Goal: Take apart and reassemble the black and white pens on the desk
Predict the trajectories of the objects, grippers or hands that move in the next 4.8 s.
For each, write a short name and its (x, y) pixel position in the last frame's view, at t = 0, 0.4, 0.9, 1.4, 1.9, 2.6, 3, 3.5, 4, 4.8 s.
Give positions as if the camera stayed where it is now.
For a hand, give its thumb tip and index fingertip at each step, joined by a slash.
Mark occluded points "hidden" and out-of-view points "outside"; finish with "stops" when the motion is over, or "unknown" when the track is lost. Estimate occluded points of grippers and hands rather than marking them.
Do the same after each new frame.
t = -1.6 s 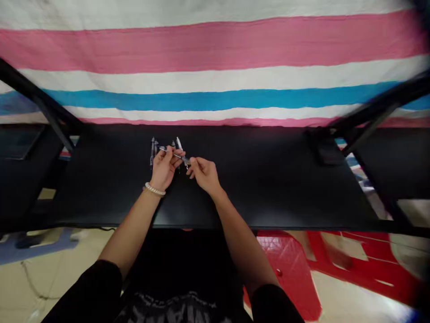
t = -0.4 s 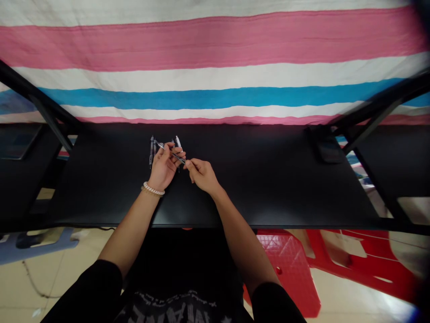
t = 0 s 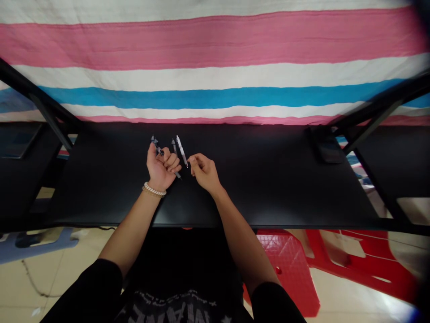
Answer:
white pen: (182, 152) (182, 152) (182, 152) (182, 152) (182, 152) (182, 152) (182, 152) (189, 155) (194, 149) (177, 152)
black pen: (167, 161) (168, 168) (166, 165) (164, 152) (160, 146) stops
black pen: (175, 148) (175, 148) (175, 148) (175, 148) (175, 154) (173, 154) (174, 154) (182, 150) (186, 150) (180, 147)
left hand: (153, 141)/(163, 160) (150, 143)/(158, 166) (145, 140)/(159, 158) (172, 154)/(171, 145) (171, 158)/(173, 147) (160, 154)/(161, 146) (165, 153)/(168, 150) (180, 163)/(188, 161) (187, 158)/(186, 154) (185, 152)/(179, 151)
right hand: (189, 157)/(189, 164) (188, 158)/(188, 166) (185, 163)/(186, 161) (181, 172)/(175, 163) (183, 171)/(176, 165) (183, 169)/(177, 165) (183, 168)/(177, 163) (192, 164)/(186, 159) (197, 156)/(195, 155) (189, 157)/(187, 160)

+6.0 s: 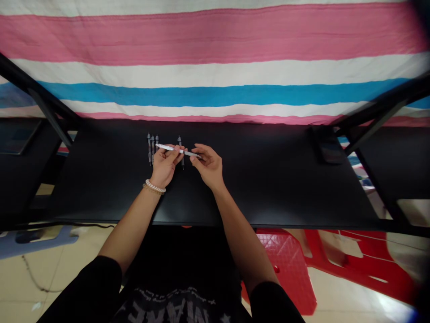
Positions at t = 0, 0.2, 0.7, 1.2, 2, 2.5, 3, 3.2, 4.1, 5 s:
white pen: (177, 150) (176, 150) (177, 151) (178, 152) (178, 151) (177, 150) (177, 151) (177, 150) (169, 158) (167, 162)
left hand: (179, 146)/(175, 147) (179, 146)/(174, 147) (181, 146)/(176, 147) (182, 147)/(177, 149) (181, 147)/(176, 148) (181, 146)/(176, 148) (182, 147)/(177, 148) (182, 147)/(177, 149) (150, 135)/(165, 156) (146, 141)/(157, 163)
right hand: (190, 155)/(191, 150) (189, 157)/(189, 155) (189, 154)/(188, 153) (188, 155)/(191, 154) (188, 156)/(191, 154) (187, 156)/(189, 158) (188, 156)/(187, 160) (188, 156)/(188, 159) (188, 156)/(189, 163) (183, 165)/(179, 161)

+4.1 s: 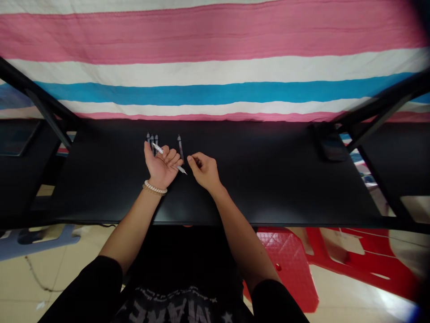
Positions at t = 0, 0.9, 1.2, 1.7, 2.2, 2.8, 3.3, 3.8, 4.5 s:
white pen: (169, 158) (167, 162) (166, 156) (164, 146) (161, 145) (163, 143) stops
black pen: (181, 148) (181, 148) (179, 152) (186, 153) (187, 154) (176, 155) (181, 155) stops
left hand: (149, 135)/(165, 156) (145, 141)/(157, 163) (147, 137)/(162, 153) (169, 155)/(173, 142) (167, 154)/(173, 148) (176, 144)/(171, 139) (175, 142)/(175, 147) stops
right hand: (188, 156)/(189, 163) (183, 165)/(179, 161) (183, 165)/(179, 163) (187, 162)/(183, 161) (190, 161)/(186, 161) (184, 160)/(183, 158) (190, 154)/(187, 162) (187, 158)/(187, 152) (187, 156)/(185, 154)

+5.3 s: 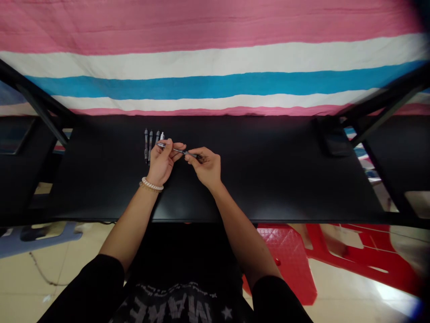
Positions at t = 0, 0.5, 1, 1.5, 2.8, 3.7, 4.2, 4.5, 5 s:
white pen: (162, 136) (162, 136) (162, 136) (162, 136) (162, 136) (162, 136) (162, 136) (162, 136) (161, 149)
black pen: (178, 151) (175, 149) (174, 149) (175, 150) (170, 162) (169, 158) (186, 151) (172, 157) (172, 157)
left hand: (172, 138)/(171, 144) (169, 137)/(168, 142) (169, 137)/(168, 143) (169, 136)/(168, 143) (150, 136)/(156, 155) (152, 134)/(164, 149) (134, 140)/(140, 132) (122, 143)/(124, 136) (155, 137)/(149, 140)
right hand: (185, 154)/(187, 154) (187, 151)/(188, 150) (188, 150)/(188, 150) (186, 151)/(188, 152) (183, 154)/(185, 159) (175, 170)/(176, 162) (187, 151)/(188, 151) (181, 157)/(184, 154) (181, 157)/(182, 159)

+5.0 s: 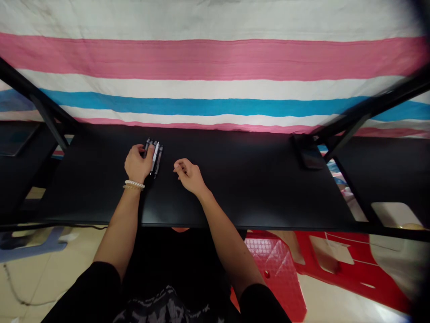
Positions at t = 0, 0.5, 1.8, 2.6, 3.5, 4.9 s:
white pen: (155, 156) (168, 151) (173, 163) (181, 145) (177, 150) (184, 152)
left hand: (151, 145)/(145, 148) (169, 160)/(164, 152) (187, 166)/(183, 167) (186, 164)/(184, 160) (177, 161)/(173, 157) (178, 166)/(178, 155)
right hand: (174, 164)/(175, 166) (175, 162)/(175, 166) (165, 168)/(168, 165) (166, 142)/(174, 152) (176, 150)/(179, 144) (183, 162)/(180, 159)

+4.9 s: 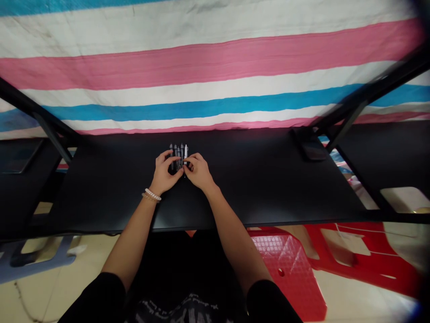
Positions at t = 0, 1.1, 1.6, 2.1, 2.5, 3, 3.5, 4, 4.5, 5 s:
white pen: (185, 155) (186, 155) (189, 154) (196, 153) (172, 155) (169, 159) stops
left hand: (181, 169)/(180, 159) (184, 175)/(184, 165) (184, 171)/(177, 156) (173, 158)/(170, 159) (173, 157)/(172, 150) (169, 157)/(168, 155) stops
right hand: (185, 166)/(181, 162) (186, 165)/(183, 162) (193, 164)/(187, 162) (197, 162)/(194, 158) (185, 159)/(184, 156) (182, 160)/(179, 167) (180, 161)/(180, 157) (183, 158)/(182, 164) (182, 158)/(183, 157) (182, 158)/(181, 158)

